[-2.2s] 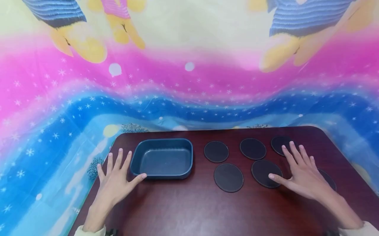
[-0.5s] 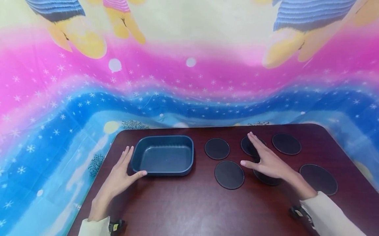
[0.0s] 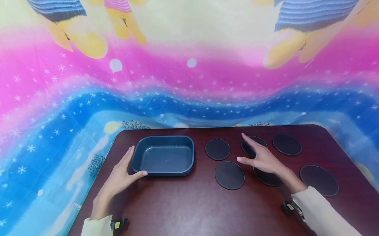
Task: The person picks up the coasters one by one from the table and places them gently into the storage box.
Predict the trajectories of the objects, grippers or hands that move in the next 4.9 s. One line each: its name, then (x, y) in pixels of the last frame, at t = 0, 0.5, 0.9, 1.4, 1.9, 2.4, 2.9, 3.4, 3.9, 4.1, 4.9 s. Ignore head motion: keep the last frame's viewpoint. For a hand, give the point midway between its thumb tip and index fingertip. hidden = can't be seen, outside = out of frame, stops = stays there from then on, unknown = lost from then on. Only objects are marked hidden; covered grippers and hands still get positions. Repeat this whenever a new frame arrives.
right hand: (242, 146) (236, 144) (231, 142) (228, 141) (224, 141) (221, 146) (222, 143) (226, 142) (230, 140) stops

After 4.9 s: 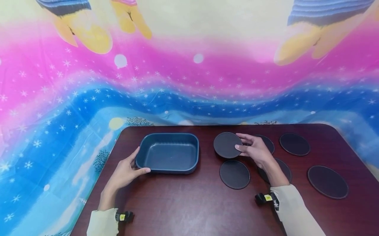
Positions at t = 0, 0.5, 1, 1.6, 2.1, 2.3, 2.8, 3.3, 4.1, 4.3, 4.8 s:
round dark brown coaster: (228, 145) (225, 145) (224, 145) (222, 145) (217, 146) (215, 146) (209, 147) (204, 147) (197, 147) (195, 147) (192, 147)

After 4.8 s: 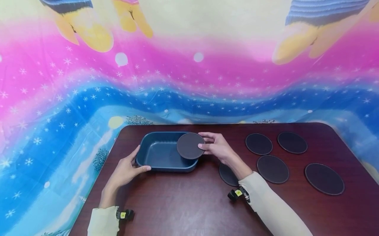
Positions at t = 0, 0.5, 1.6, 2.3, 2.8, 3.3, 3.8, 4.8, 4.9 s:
round dark brown coaster: (191, 146) (187, 145) (182, 147) (179, 149) (177, 151) (177, 152) (179, 153) (179, 156) (179, 156)
right hand: (200, 139) (196, 140) (190, 141) (186, 142) (185, 144) (185, 145) (185, 145) (209, 142) (213, 143)

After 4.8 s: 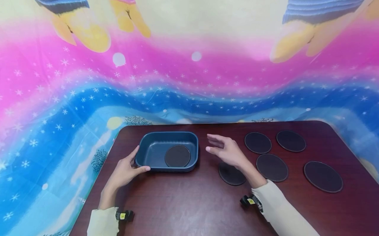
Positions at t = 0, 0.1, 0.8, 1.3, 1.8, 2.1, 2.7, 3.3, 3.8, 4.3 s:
round dark brown coaster: (233, 172) (233, 172) (233, 172) (233, 172) (234, 171) (234, 170) (236, 167) (236, 164) (236, 160) (232, 157)
right hand: (208, 142) (212, 143) (232, 153) (237, 162) (237, 168) (238, 165) (241, 161) (243, 156) (244, 152) (242, 150)

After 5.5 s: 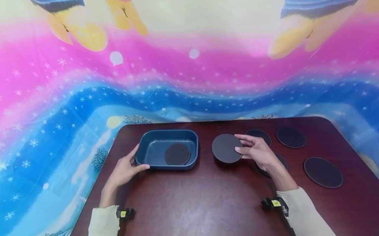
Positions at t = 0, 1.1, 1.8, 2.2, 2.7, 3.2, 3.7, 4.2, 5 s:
round dark brown coaster: (227, 149) (220, 146) (214, 145) (210, 145) (207, 145) (204, 145) (201, 145) (199, 144) (194, 144)
right hand: (237, 142) (229, 140) (224, 139) (220, 139) (216, 139) (214, 139) (210, 139) (209, 138) (203, 137)

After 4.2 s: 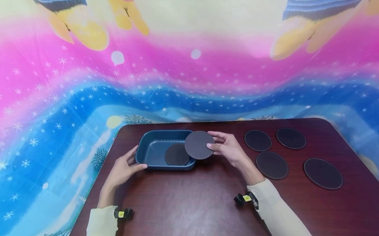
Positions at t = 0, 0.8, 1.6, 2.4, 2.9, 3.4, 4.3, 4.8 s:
round dark brown coaster: (200, 145) (194, 144) (186, 145) (180, 147) (178, 148) (176, 148) (178, 150) (179, 153)
right hand: (210, 139) (204, 138) (195, 139) (189, 140) (185, 141) (183, 141) (182, 142) (192, 138)

